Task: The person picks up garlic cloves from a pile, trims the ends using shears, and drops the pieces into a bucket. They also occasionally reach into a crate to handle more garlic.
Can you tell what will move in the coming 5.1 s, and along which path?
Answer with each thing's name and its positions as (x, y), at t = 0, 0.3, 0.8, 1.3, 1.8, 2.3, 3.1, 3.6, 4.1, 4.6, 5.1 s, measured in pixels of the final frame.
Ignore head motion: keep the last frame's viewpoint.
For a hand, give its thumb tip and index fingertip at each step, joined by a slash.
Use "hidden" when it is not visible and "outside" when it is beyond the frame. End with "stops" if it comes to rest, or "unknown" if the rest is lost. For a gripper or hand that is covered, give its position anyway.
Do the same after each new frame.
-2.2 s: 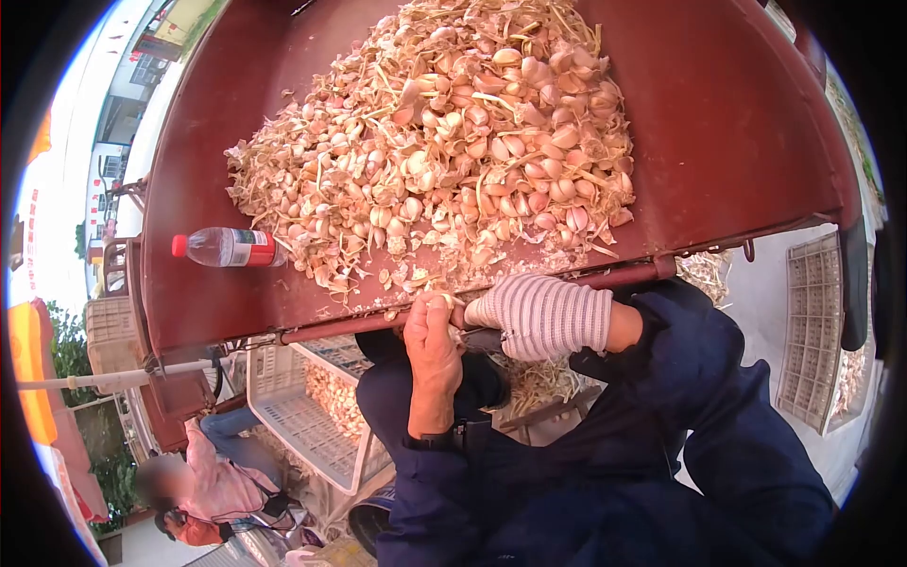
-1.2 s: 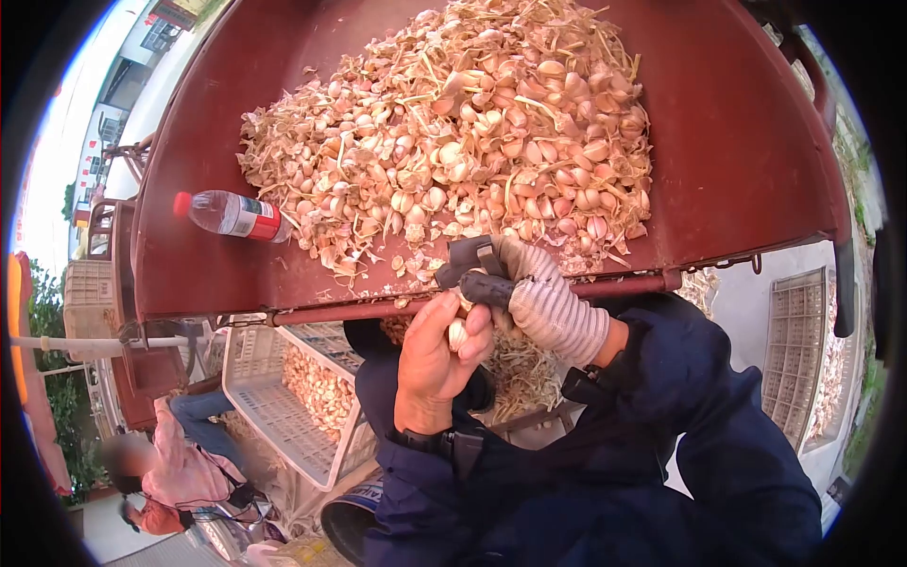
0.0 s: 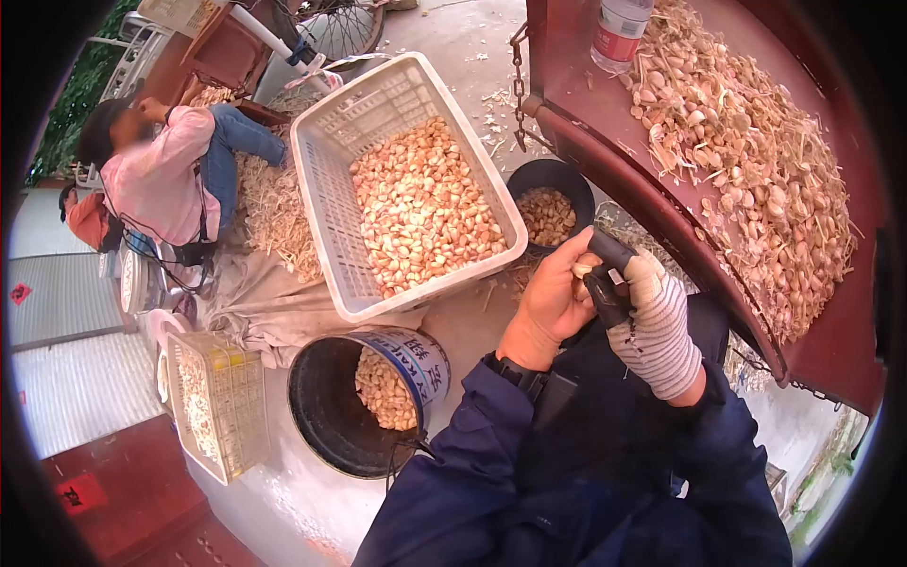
small dark trimming shears: (614, 279) (580, 269) (567, 257) (698, 207) (717, 213) (715, 214) (723, 220) (839, 219) (773, 248) (771, 258) (780, 269)
handful of garlic cloves: (582, 275) (426, 228) hidden hidden hidden hidden hidden hidden hidden hidden hidden
handful of garlic cloves: hidden hidden hidden hidden hidden hidden hidden hidden (741, 213) (747, 226) (774, 245)
left hand: (577, 228)/(600, 236) (398, 209)/(425, 209) (421, 238)/(406, 243) (399, 220)/(405, 244) (392, 201)/(373, 216) (396, 160)/(382, 173) (460, 165)/(457, 167) (752, 176)/(745, 159) (748, 198)/(747, 190) (757, 222)/(746, 206) (778, 244)/(774, 237)
right hand: (604, 291)/(601, 258) (558, 278)/(564, 241) (548, 270)/(549, 239) (689, 204)/(699, 181) (703, 206)/(712, 197) (708, 206)/(717, 196) (712, 222)/(720, 201) (832, 212)/(839, 188) (772, 254)/(773, 242) (770, 273)/(772, 267) (778, 286)/(779, 280)

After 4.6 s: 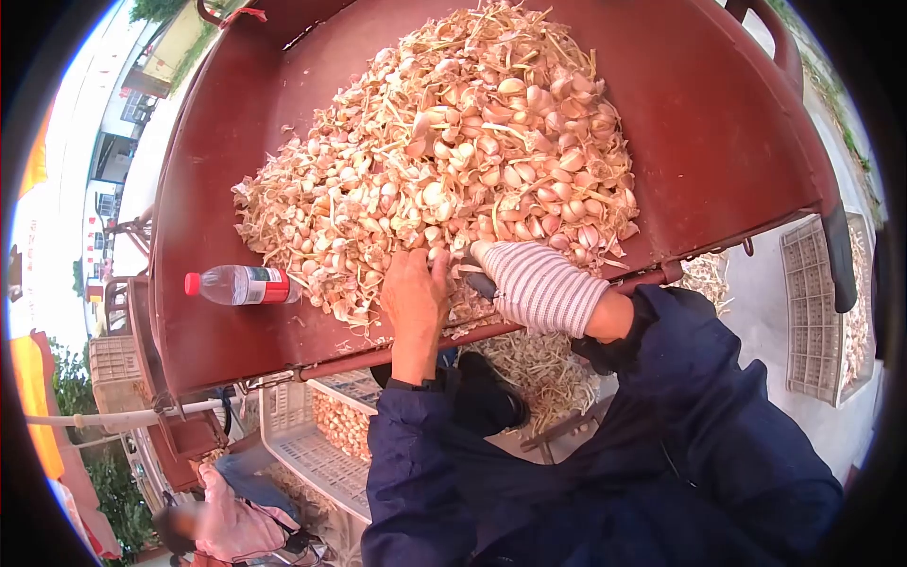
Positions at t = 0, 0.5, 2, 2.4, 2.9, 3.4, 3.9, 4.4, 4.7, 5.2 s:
small dark trimming shears: (471, 271) (466, 290) (475, 313) (477, 313) (468, 331) (473, 331) (477, 320) (486, 307) (476, 295) (478, 289)
handful of garlic cloves: (439, 269) (437, 286) (446, 312) (430, 323) (438, 324) (444, 326) (424, 323) (425, 293) (436, 311) (453, 321)
left hand: (439, 254)/(424, 256) (433, 285)/(435, 272) (447, 313)/(441, 298) (417, 323)/(427, 308) (435, 321)/(431, 310) (437, 325)/(432, 311) (400, 284)/(415, 285) (420, 269)/(423, 271) (413, 289)/(440, 283) (443, 301)/(463, 301)
right hand: (483, 283)/(487, 267) (484, 302)/(488, 285) (497, 321)/(499, 308) (491, 321)/(481, 312) (489, 333)/(488, 324) (498, 334)/(498, 325) (504, 326)/(502, 311) (501, 313)/(507, 296) (491, 304)/(498, 285) (481, 305)/(485, 275)

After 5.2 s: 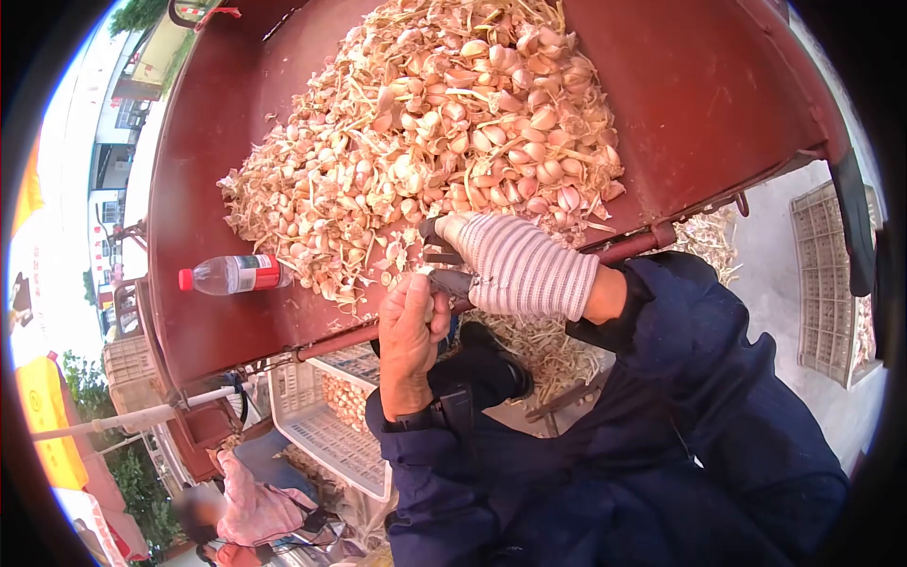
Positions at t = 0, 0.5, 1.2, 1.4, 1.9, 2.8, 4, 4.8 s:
small dark trimming shears: (445, 261) (442, 284) (434, 289) (442, 277) (441, 278) (423, 272) (421, 302) (434, 344)
handful of garlic cloves: (425, 295) (444, 323) (423, 329) hidden hidden hidden (402, 320) (345, 369)
left hand: (412, 275)/(434, 273) (416, 293)/(442, 301) (378, 289)/(400, 278) (357, 248)/(375, 248) (376, 245)/(369, 248) (348, 290)/(339, 286) (387, 298)/(390, 300) (333, 350)/(337, 352)
right hand: (448, 277)/(453, 245) (422, 318)/(425, 288) (428, 318)/(413, 277) (439, 283)/(415, 245) (437, 285)/(424, 254) (412, 276)/(408, 252) (447, 309)/(437, 294) (457, 345)/(452, 333)

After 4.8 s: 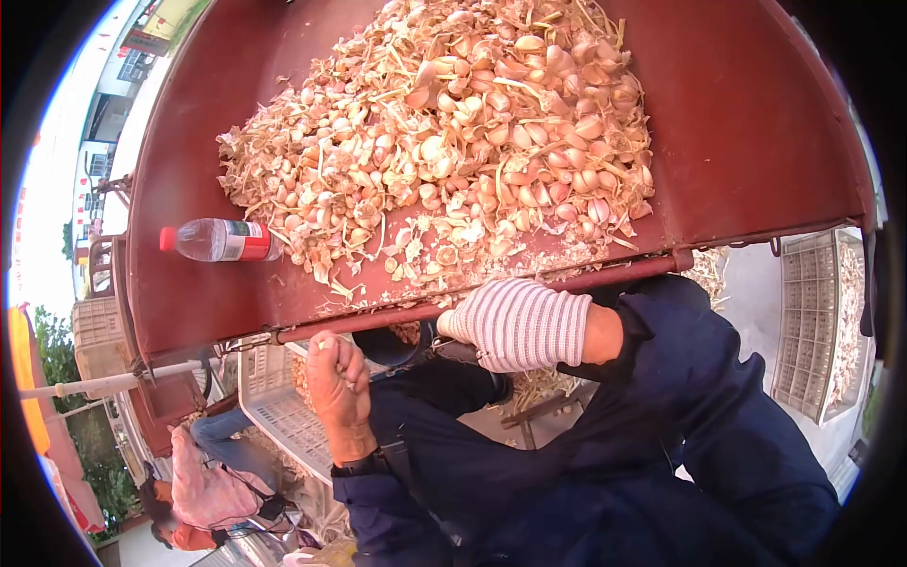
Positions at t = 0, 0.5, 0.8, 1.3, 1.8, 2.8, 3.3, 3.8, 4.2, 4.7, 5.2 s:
small dark trimming shears: (448, 343) (451, 339) (467, 316) (486, 309) (483, 298) (476, 275) (478, 286) (476, 292) (491, 276) (510, 252) (513, 209)
handful of garlic cloves: hidden hidden hidden (411, 242) (429, 206) (453, 268) (447, 292) (440, 309) (470, 272) hidden hidden
left hand: (328, 337)/(332, 340) (323, 308)/(321, 304) (410, 236)/(403, 237) (409, 240)/(406, 226) (440, 206)/(421, 202) (430, 255)/(441, 266) (426, 271)/(446, 270) (424, 286)/(443, 283) (464, 257)/(468, 266) (435, 189)/(414, 189) (442, 183)/(417, 182)
right hand: (473, 346)/(468, 333) (473, 340)/(469, 326) (486, 320)/(490, 302) (508, 304)/(506, 293) (518, 291)/(517, 280) (504, 289)/(503, 269) (507, 292)/(497, 276) (499, 305)/(470, 283) (516, 286)/(497, 270) (510, 264)/(525, 249) (501, 225)/(515, 208)

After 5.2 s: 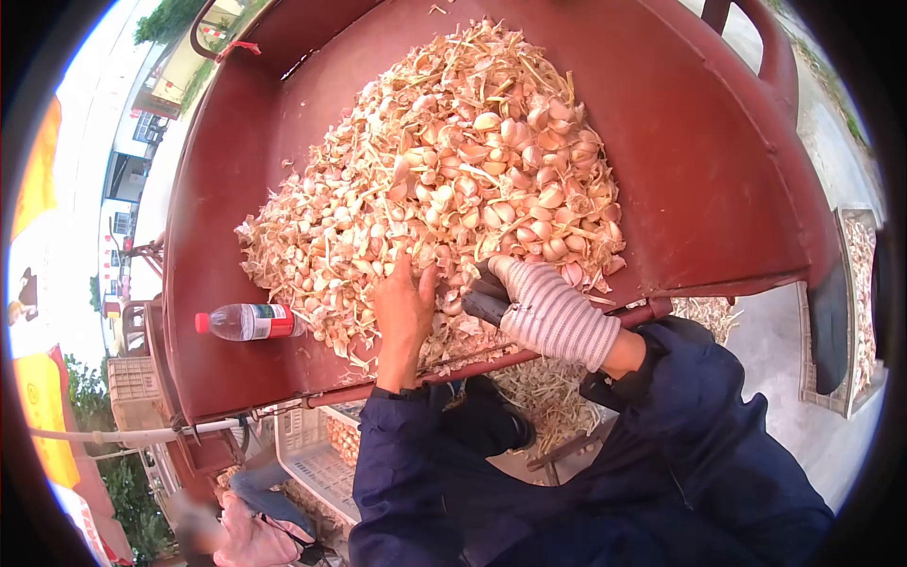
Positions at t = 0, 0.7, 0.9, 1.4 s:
small dark trimming shears: (485, 291) (472, 289) (470, 306) (486, 289)
left hand: (430, 267)/(409, 266) (444, 330)/(431, 306) (447, 332)/(433, 312) (389, 345)/(413, 332)
right hand: (473, 308)/(488, 288) (460, 310)/(450, 290) (442, 317)/(429, 305) (459, 296)/(442, 286)

